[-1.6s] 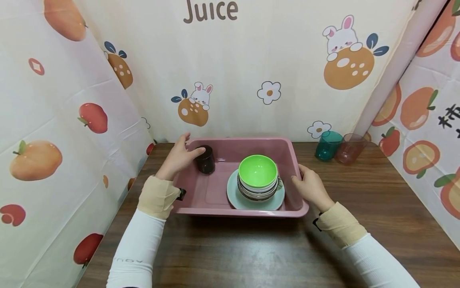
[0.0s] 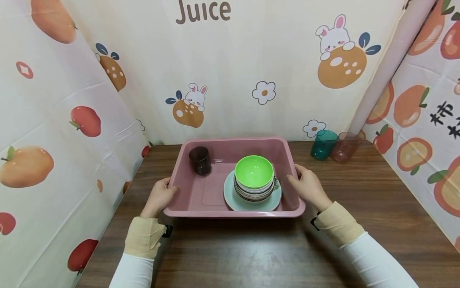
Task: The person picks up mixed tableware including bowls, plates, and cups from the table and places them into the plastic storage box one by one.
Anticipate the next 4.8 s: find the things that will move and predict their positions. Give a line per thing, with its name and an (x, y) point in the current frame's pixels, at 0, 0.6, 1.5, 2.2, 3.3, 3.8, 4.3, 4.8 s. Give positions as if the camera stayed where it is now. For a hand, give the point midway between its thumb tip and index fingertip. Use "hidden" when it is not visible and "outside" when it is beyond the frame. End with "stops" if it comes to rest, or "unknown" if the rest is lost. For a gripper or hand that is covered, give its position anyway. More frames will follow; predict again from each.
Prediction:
teal translucent cup: (324, 145) (324, 145) (324, 145) (323, 144) hidden (321, 143) (320, 143) (317, 136)
right hand: (291, 171) (302, 159) (326, 146) (328, 147) unknown

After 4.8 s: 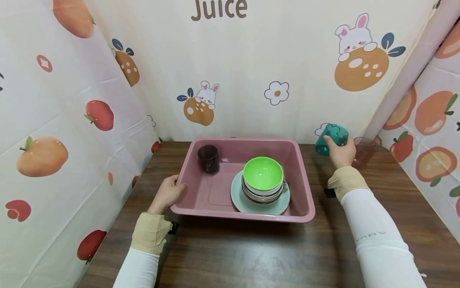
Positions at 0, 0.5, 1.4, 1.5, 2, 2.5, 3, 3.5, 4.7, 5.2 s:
teal translucent cup: (331, 140) (333, 129) (307, 145) (303, 148) (284, 163) (272, 170) (269, 169) (262, 171) (253, 176) (230, 169)
left hand: (185, 183) (185, 183) (185, 184) (185, 184) (185, 182) (180, 177) (199, 167) (248, 172) (254, 172) (231, 163)
right hand: (338, 134) (339, 122) (314, 138) (311, 140) (288, 154) (275, 163) (273, 163) (265, 166) (267, 168) (294, 156)

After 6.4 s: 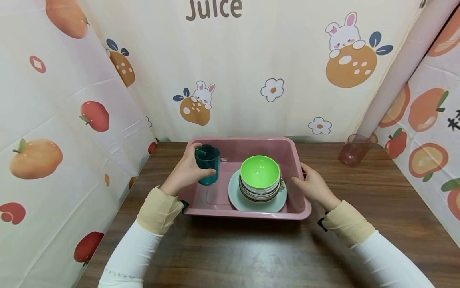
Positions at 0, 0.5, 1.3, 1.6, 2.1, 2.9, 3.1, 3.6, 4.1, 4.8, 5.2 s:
teal translucent cup: (207, 165) (205, 171) (205, 174) (205, 174) (203, 175) stops
left hand: (207, 157) (207, 164) (206, 168) (205, 170) (203, 171) (203, 170) (203, 169) (198, 160) (182, 157) (184, 183) (182, 186)

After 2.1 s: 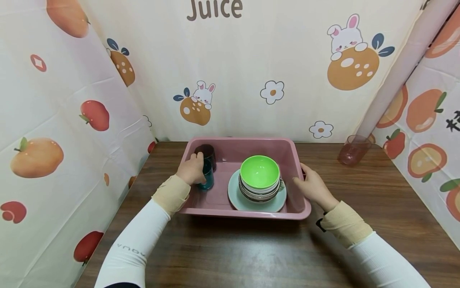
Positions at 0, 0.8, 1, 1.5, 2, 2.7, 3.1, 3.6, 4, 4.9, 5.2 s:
left hand: (203, 170) (203, 170) (203, 169) (198, 160) (183, 156) (184, 183) stops
right hand: (296, 171) (296, 171) (297, 171) (298, 171) (298, 174) (298, 176) (298, 175) (302, 168) (318, 153) (365, 135) (367, 136)

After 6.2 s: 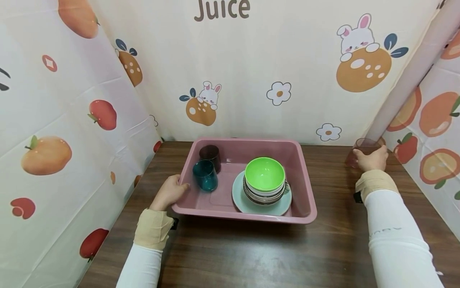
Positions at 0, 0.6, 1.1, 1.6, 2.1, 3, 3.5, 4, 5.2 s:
pink translucent cup: (362, 153) (359, 154) (355, 148) (340, 143) (326, 142) (300, 160) (291, 168) (286, 171) (268, 181)
left hand: (186, 185) (186, 185) (186, 185) (186, 185) (186, 185) (186, 185) (186, 182) (178, 169) (257, 172)
right hand: (375, 146) (369, 148) (364, 141) (347, 135) (332, 135) (304, 149) (293, 159) (289, 162) (270, 173)

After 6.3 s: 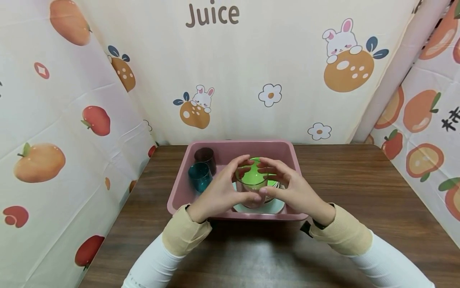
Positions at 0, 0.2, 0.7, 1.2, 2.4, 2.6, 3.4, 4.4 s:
pink translucent cup: (252, 183) (246, 181) (222, 174) (203, 177) (196, 190) (196, 190) (199, 196) (200, 198)
left hand: (257, 177) (251, 175) (223, 165) (204, 171) (198, 190) stops
right hand: (261, 175) (268, 172) (292, 163) (300, 166) (297, 174) stops

